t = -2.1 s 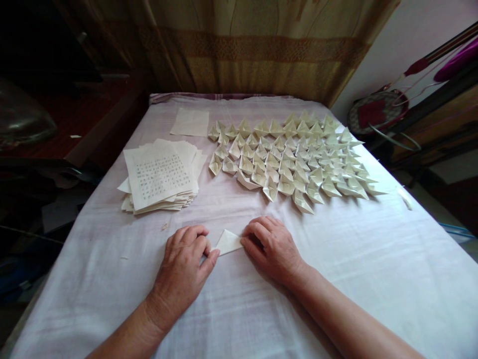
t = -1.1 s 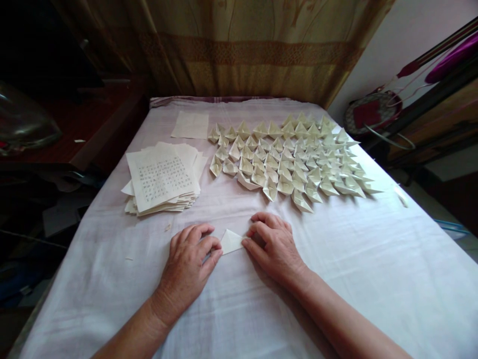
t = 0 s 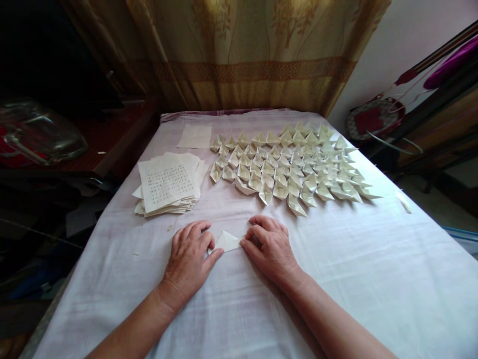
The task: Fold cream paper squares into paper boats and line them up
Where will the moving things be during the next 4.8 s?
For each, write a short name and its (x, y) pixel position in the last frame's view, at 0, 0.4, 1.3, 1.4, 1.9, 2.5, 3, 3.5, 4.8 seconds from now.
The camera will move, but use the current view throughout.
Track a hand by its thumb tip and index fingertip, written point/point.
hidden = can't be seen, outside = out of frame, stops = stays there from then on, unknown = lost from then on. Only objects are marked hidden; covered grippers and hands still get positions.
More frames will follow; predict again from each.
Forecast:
left hand: (217, 248)/(212, 250) (207, 250)/(205, 252) (227, 240)/(225, 230) (226, 239)/(223, 231) (225, 239)/(222, 233) (218, 232)/(216, 233) (217, 228)/(215, 237) (230, 239)/(227, 251) (229, 239)/(229, 234)
right hand: (244, 239)/(247, 240) (244, 239)/(247, 240) (248, 236)/(244, 226) (247, 236)/(243, 223) (253, 232)/(249, 233) (247, 239)/(246, 239) (243, 242)/(242, 245) (240, 248)/(236, 245) (237, 242)/(234, 241)

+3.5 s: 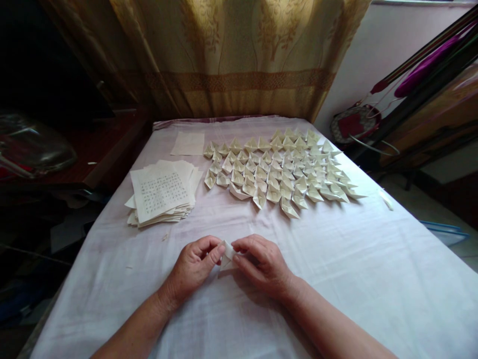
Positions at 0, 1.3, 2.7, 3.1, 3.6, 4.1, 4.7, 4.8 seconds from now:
folded cream paper piece: (228, 251) (230, 246) (238, 259) (237, 262) (232, 260) stops
left hand: (226, 246)/(224, 259) (225, 246)/(226, 241) (235, 256)/(238, 251) (233, 250)/(236, 256) (227, 246)/(232, 249) (228, 247)/(231, 247) stops
right hand: (237, 255)/(232, 252) (233, 249)/(230, 248) (245, 241)/(238, 246) (242, 242)/(237, 242) (235, 249)/(230, 248) stops

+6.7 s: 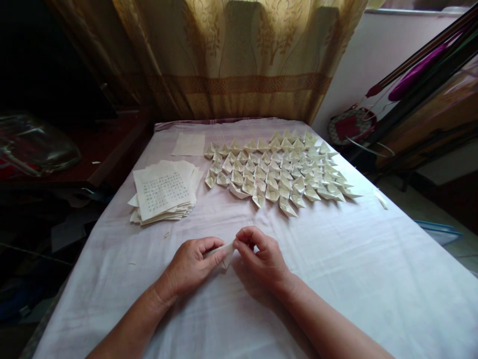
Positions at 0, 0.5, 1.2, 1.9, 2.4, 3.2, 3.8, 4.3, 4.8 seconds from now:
folded cream paper piece: (227, 253) (223, 242) (229, 241) (231, 248) (230, 248) (229, 251) (227, 264) stops
left hand: (228, 250)/(230, 256) (224, 237)/(228, 241) (228, 243)/(235, 237) (229, 248)/(233, 245) (231, 250)/(233, 251) (226, 246)/(228, 248) (231, 249)/(230, 254) stops
right hand: (238, 242)/(237, 243) (240, 240)/(227, 234) (237, 241)/(230, 240) (235, 243)/(233, 250) (234, 244)/(233, 251) (234, 245)/(234, 254) (235, 242)/(231, 247) (231, 247)/(231, 251) (233, 247)/(234, 255)

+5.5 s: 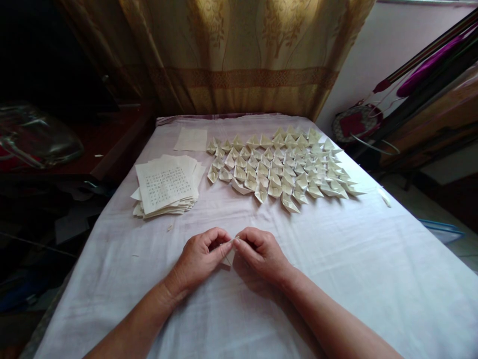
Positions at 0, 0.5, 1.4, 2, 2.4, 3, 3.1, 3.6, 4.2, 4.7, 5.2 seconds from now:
folded cream paper piece: (229, 255) (239, 230) (234, 233) (233, 236) (226, 239) (225, 238) (225, 237) (225, 236) (224, 236) (226, 238) (228, 229)
left hand: (234, 243)/(232, 247) (224, 233)/(226, 234) (225, 231)/(227, 229) (222, 229)/(220, 231) (213, 230)/(213, 238) (211, 229)/(213, 231) (211, 228)/(212, 231) (212, 227)/(211, 229) (212, 229)/(212, 231) (212, 232)/(211, 233) (214, 226)/(215, 222)
right hand: (235, 240)/(238, 252) (254, 220)/(255, 233) (251, 222)/(252, 235) (248, 228)/(248, 238) (241, 234)/(243, 244) (241, 232)/(240, 231) (241, 231)/(239, 233) (240, 229)/(239, 230) (240, 229)/(237, 231) (240, 230)/(237, 230) (244, 224)/(241, 228)

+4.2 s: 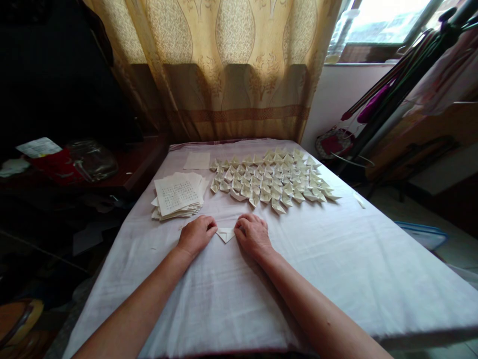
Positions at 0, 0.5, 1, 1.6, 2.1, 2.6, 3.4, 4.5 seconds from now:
folded cream paper piece: (226, 234) (227, 235) (228, 227) (227, 226) (227, 223) (226, 226) (226, 227) (230, 225)
left hand: (215, 228)/(215, 230) (215, 231)/(214, 232) (217, 223)/(218, 221) (218, 227)/(218, 226) (217, 229)/(218, 224) (217, 233)/(219, 224) (218, 227)/(220, 235) (226, 234)/(226, 225)
right hand: (238, 228)/(236, 230) (238, 229)/(236, 229) (241, 222)/(239, 226) (240, 223)/(238, 228) (239, 225)/(236, 225) (237, 225)/(235, 228) (234, 225)/(230, 226) (238, 226)/(229, 221)

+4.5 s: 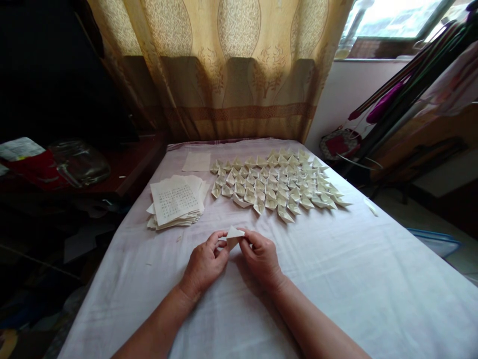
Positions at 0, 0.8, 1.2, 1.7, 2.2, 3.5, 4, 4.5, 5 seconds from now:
folded cream paper piece: (234, 236) (230, 246) stops
left hand: (229, 247)/(230, 235) (221, 247)/(228, 237) (218, 250)/(227, 241) (217, 253)/(227, 244) (217, 253)/(228, 241) (224, 254)/(230, 244) (218, 255)/(228, 239) (211, 264)/(228, 252) (216, 259)/(225, 247)
right hand: (243, 237)/(233, 231) (237, 245)/(231, 240) (242, 245)/(234, 241) (238, 246)/(232, 246) (239, 245)/(236, 246) (240, 250)/(232, 246) (238, 252)/(231, 247) (238, 252)/(231, 248) (237, 256)/(230, 250)

